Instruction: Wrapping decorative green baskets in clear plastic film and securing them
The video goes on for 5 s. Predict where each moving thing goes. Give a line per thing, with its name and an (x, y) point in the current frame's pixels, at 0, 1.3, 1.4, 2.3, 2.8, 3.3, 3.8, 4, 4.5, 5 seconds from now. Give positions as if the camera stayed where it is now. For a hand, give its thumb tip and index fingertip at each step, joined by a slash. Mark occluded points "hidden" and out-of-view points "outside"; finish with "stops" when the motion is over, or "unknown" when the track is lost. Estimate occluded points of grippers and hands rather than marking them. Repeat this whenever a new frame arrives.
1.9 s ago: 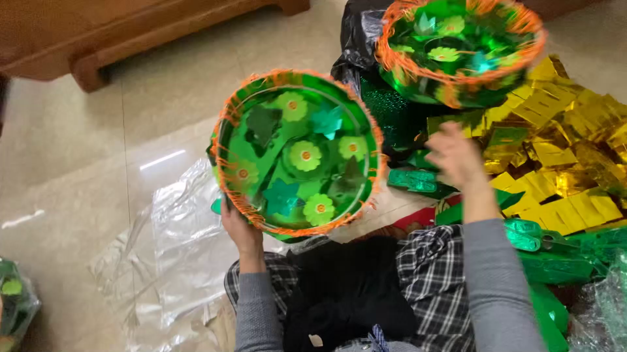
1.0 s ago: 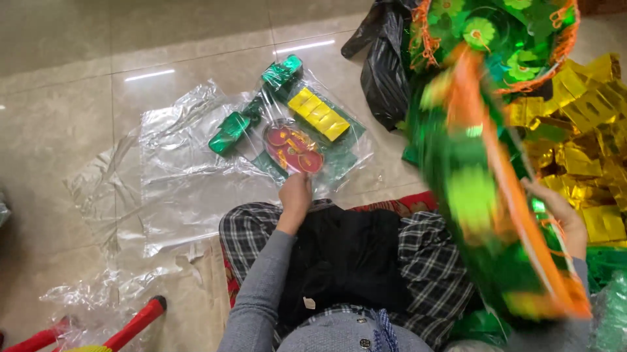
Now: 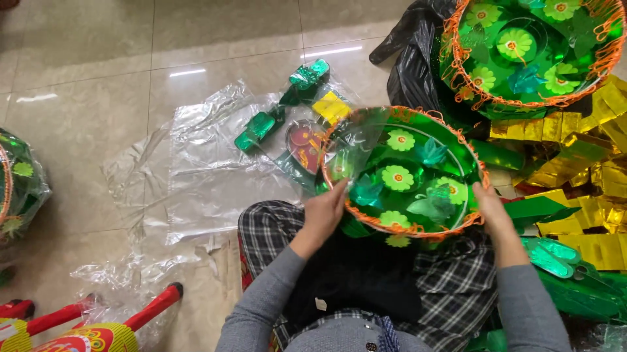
green basket with orange fringe: (404, 176) (349, 143) (343, 145) (308, 142) (302, 141) (303, 138) (300, 127) (299, 128) (298, 133) (295, 132)
clear plastic bag with foil ornaments: (309, 132) (319, 135) (319, 138) (301, 138) (297, 137) (298, 132) (296, 120) (296, 120) (295, 126) (293, 124)
left hand: (345, 195)/(349, 179) (357, 221)/(355, 217) (360, 220)/(357, 217) (364, 217)/(358, 220) (352, 153)/(348, 139) (330, 101)/(331, 96) (361, 130)/(362, 123) (354, 156)/(355, 149) (322, 156)/(321, 136) (324, 165)/(329, 144)
right hand: (470, 180)/(480, 181) (373, 182)/(375, 184) (369, 181)/(373, 183) (334, 195)/(344, 183) (340, 193)/(356, 174) (362, 178)/(367, 165) (354, 130)/(371, 109) (342, 116)/(363, 83) (365, 120)/(363, 121) (347, 109)/(347, 108)

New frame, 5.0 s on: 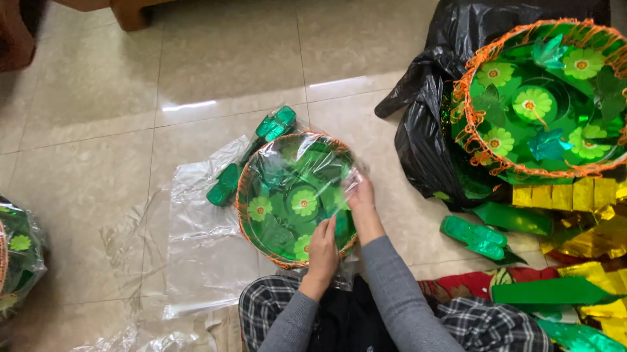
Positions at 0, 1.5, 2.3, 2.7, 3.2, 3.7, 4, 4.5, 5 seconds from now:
green basket with orange fringe: (299, 199) (322, 205) (351, 258) (367, 278) (355, 264) (366, 281) (352, 316) (356, 320) (332, 309)
clear plastic bag with foil ornaments: (296, 190) (325, 208) (347, 225) (360, 239) (351, 220) (356, 251) (356, 280) (363, 287) (336, 275)
left hand: (330, 238)/(335, 216) (336, 225)/(344, 219) (259, 148)/(264, 151) (259, 158)/(258, 160) (234, 171)/(234, 175) (408, 226)/(393, 239) (393, 215)/(389, 215) (374, 235)/(367, 230) (339, 197)/(321, 208)
right hand: (354, 168)/(354, 168) (347, 243)/(345, 220) (455, 185)/(469, 185) (452, 218)/(462, 229) (508, 160)/(489, 165) (353, 118)/(350, 125) (379, 168)/(363, 160) (363, 192)/(338, 198) (330, 164)/(317, 170)

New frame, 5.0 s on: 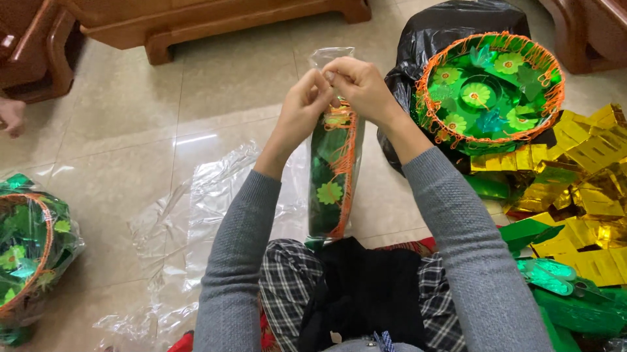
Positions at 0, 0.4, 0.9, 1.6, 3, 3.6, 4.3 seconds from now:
green basket with orange fringe: (334, 168) (325, 156) (346, 161) (348, 187) (375, 193) (370, 190) (371, 184)
clear plastic bag with foil ornaments: (335, 149) (325, 138) (346, 142) (354, 172) (382, 179) (376, 179) (375, 176)
left hand: (334, 89)/(324, 97) (316, 58)/(306, 63) (349, 83)/(334, 86) (351, 109)/(342, 119) (374, 154)/(373, 148) (367, 151)/(361, 146) (361, 143)/(354, 151)
right hand: (328, 76)/(321, 80) (316, 51)/(319, 54) (356, 80)/(354, 68) (356, 124)/(349, 114) (380, 142)/(371, 130) (369, 152)/(374, 152) (370, 148)/(369, 144)

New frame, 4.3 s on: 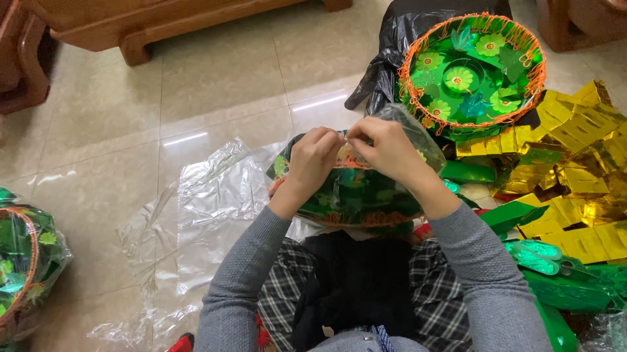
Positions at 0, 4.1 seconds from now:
green basket with orange fringe: (355, 181) (131, 182)
clear plastic bag with foil ornaments: (358, 172) (133, 183)
empty clear plastic bag: (223, 200) (258, 202)
left hand: (342, 139)/(335, 147) (314, 220)/(313, 215)
right hand: (351, 143)/(350, 140) (353, 301)/(361, 305)

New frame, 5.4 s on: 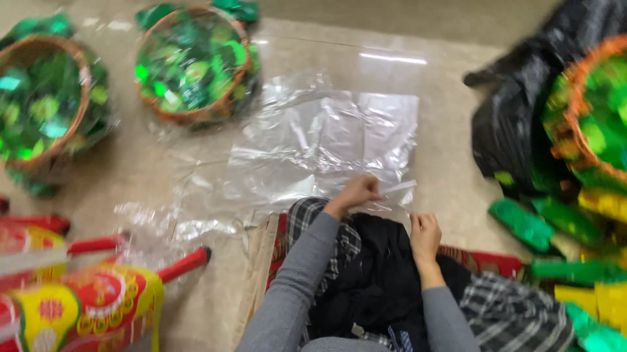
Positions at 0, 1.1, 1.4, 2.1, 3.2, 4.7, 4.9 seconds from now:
empty clear plastic bag: (328, 156) (357, 160) (362, 162) (373, 167) (396, 190) (404, 227) (396, 226)
left hand: (383, 199)/(376, 194) (398, 193)/(400, 168) (383, 179)/(379, 175) (399, 189)/(390, 191) (317, 144)/(310, 145) (409, 216)/(412, 210) (357, 181)/(357, 175)
right hand: (412, 215)/(414, 222) (412, 187)/(413, 188) (416, 200)/(421, 197) (414, 188)/(412, 193) (493, 220)/(503, 217) (465, 236)/(464, 226) (476, 236)/(470, 228)

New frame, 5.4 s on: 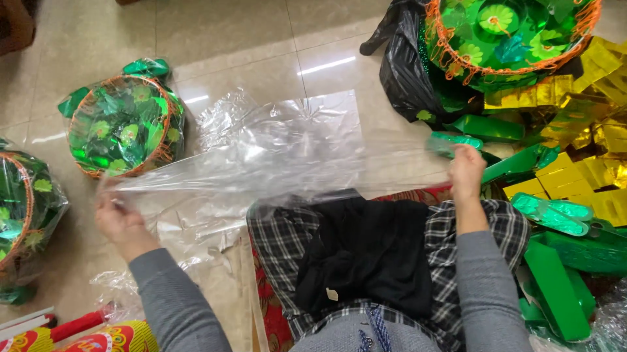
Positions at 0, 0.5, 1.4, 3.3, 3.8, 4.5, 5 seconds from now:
empty clear plastic bag: (294, 166) (287, 187) (378, 140) (324, 127) (349, 134) (340, 123) (339, 127)
left hand: (108, 191)/(102, 178) (81, 229)/(75, 216) (413, 97)/(405, 97) (254, 137)/(250, 114) (299, 164)/(303, 155) (311, 164)/(310, 159) (311, 166)/(309, 162)
right hand: (460, 148)/(453, 145) (481, 153)/(475, 153) (454, 128)/(479, 59) (407, 108)/(410, 73) (449, 157)/(446, 145) outside outside

